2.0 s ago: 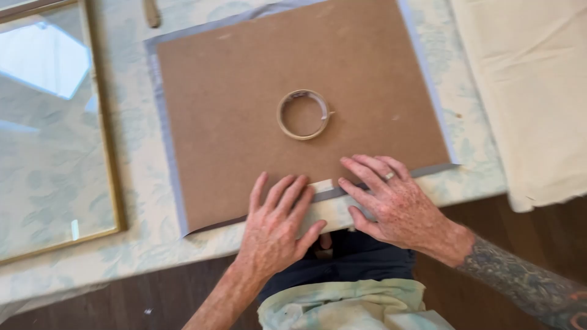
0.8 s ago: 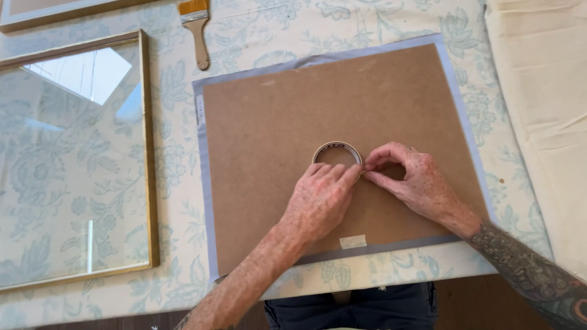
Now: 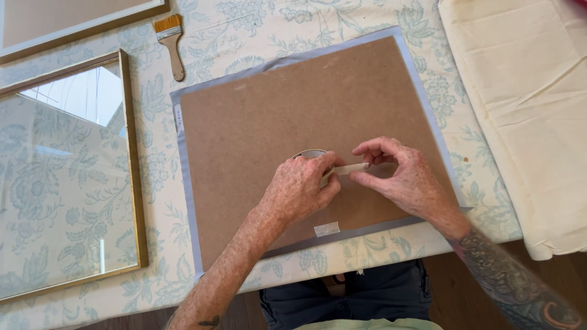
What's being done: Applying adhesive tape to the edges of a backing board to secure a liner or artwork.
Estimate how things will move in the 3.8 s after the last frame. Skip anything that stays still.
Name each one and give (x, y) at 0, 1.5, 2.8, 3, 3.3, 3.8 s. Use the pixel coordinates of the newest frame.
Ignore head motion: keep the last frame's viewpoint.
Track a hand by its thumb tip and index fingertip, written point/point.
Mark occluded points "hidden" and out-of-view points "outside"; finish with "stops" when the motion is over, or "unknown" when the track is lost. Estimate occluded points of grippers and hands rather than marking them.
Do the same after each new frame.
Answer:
roll of masking tape: (313, 165) (305, 147) (315, 200) stops
short strip of masking tape: (350, 168) (394, 165) hidden hidden hidden (486, 190)
left hand: (336, 178)/(339, 168) (331, 155)/(346, 133) (214, 282)/(191, 252) (222, 282)/(195, 252) (224, 283)/(196, 254) (219, 287)/(198, 260)
right hand: (351, 179)/(356, 152) (384, 182)/(395, 162) (452, 230)/(473, 180) (449, 229)/(480, 183) (451, 230)/(486, 182) (453, 233)/(488, 186)

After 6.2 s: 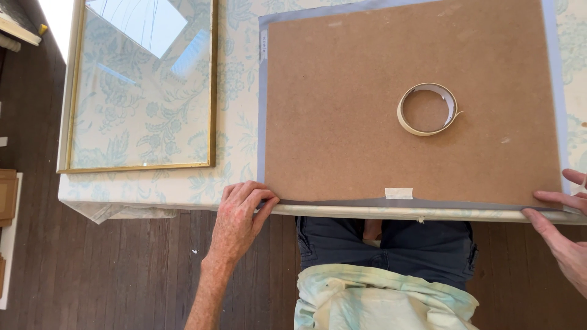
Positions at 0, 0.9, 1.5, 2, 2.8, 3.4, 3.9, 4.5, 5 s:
brown backing board: (407, 105) (394, 106) stops
blue-grey fabric liner: (262, 107) (261, 106) (261, 106) (258, 109) (258, 109) (258, 109) (258, 109) (257, 85) (258, 86)
short strip of masking tape: (580, 186) (528, 149) (536, 150) (552, 126) outside outside outside outside outside
left hand: (276, 200)/(272, 196) (327, 211)/(321, 168) (294, 208)/(288, 176) (289, 181)/(280, 149) outside outside outside (371, 16)/(372, 9) (374, 16)/(374, 9)
right hand: (529, 212)/(540, 198) (489, 198)/(541, 142) (493, 198)/(551, 140) (520, 166)/(550, 111) outside outside outside outside outside

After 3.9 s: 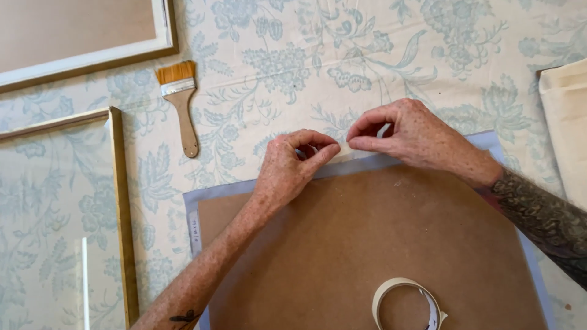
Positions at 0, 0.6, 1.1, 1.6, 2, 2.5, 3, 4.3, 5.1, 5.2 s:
blue-grey fabric liner: (201, 307) (199, 269) (200, 271) (199, 271) (201, 274) (200, 275) (199, 274) (199, 268) (202, 283) (203, 286)
short strip of masking tape: (343, 148) (338, 156) (341, 155) (343, 159) (341, 161) (340, 161) (341, 159) (342, 159) (349, 181) (349, 182)
left hand: (337, 148)/(336, 144) (324, 178)/(323, 167) (327, 181)/(326, 169) (329, 180)/(331, 165) (332, 173)/(331, 162) (334, 168)/(331, 157) (336, 168)/(332, 157) (332, 169)/(332, 157) (336, 187)/(340, 183) (338, 186)/(340, 183)
right hand: (348, 146)/(350, 145) (351, 150)/(349, 145) (353, 149)/(353, 140) (353, 154)/(354, 149) (354, 156)/(354, 151) (355, 159)/(355, 154) (354, 158)/(356, 153) (357, 150)/(353, 147) (361, 178)/(361, 177) (362, 180)/(363, 179)

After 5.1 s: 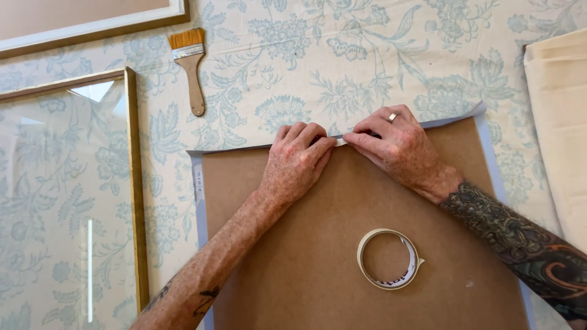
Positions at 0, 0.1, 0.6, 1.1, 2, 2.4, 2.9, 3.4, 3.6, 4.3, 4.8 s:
left hand: (329, 148)/(332, 144) (330, 147)/(332, 144) (333, 146)/(329, 149) (334, 147)/(330, 149) (330, 152)/(330, 150) (330, 153)/(330, 151) (330, 152)/(331, 151) (329, 153)/(330, 151) (329, 152)/(329, 152) (330, 151)/(328, 150) (329, 155)/(328, 155)
right hand: (351, 139)/(352, 138) (352, 139)/(353, 139) (352, 142)/(353, 142) (352, 148)/(350, 143) (354, 149)/(347, 141) (355, 147)/(348, 141) (356, 149)/(348, 142) stops

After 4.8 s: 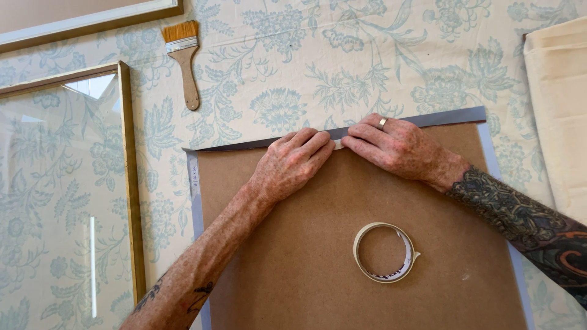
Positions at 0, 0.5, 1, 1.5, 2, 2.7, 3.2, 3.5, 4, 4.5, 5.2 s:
blue-grey fabric liner: (197, 225) (198, 218) (197, 218) (196, 224) (197, 231) (202, 242) stops
left hand: (326, 147)/(325, 148) (330, 151)/(328, 150) (325, 158)/(324, 154) (323, 176)/(330, 151) (332, 178)/(332, 148) (332, 180)/(330, 146) (340, 192)/(332, 149) (309, 226)/(310, 187) outside outside outside
right hand: (355, 144)/(347, 138) (352, 144)/(345, 141) (357, 149)/(351, 144) (364, 149)/(349, 141) (375, 155)/(348, 141) (382, 153)/(360, 138) (380, 161)/(353, 144) (408, 198)/(387, 182) outside outside outside

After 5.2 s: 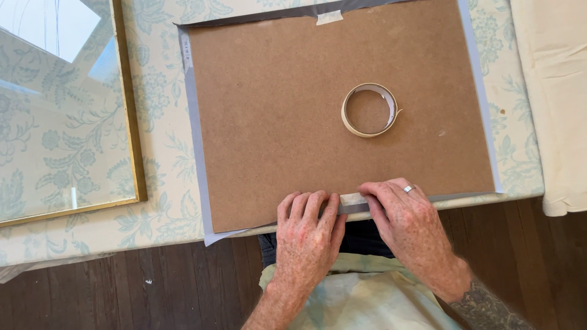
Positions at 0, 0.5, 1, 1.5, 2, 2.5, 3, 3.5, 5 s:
short strip of masking tape: (352, 199) (352, 199) (351, 199) (352, 200) (349, 201) (360, 220) (360, 229) (361, 232) (350, 191)
left hand: (341, 212)/(335, 197) (341, 212)/(335, 198) (341, 212)/(335, 198) (341, 211)/(335, 198) (341, 212)/(338, 192) (342, 216)/(349, 217) (345, 230)/(349, 226) (346, 232)/(351, 229) (343, 192)/(335, 195)
right hand: (368, 198)/(364, 191) (379, 191)/(372, 181) (367, 195)/(370, 192) (367, 204)/(371, 203) (362, 203)/(366, 204) (369, 223)/(369, 218) (376, 226)/(364, 218) (375, 230)/(366, 223) (361, 195)/(364, 190)

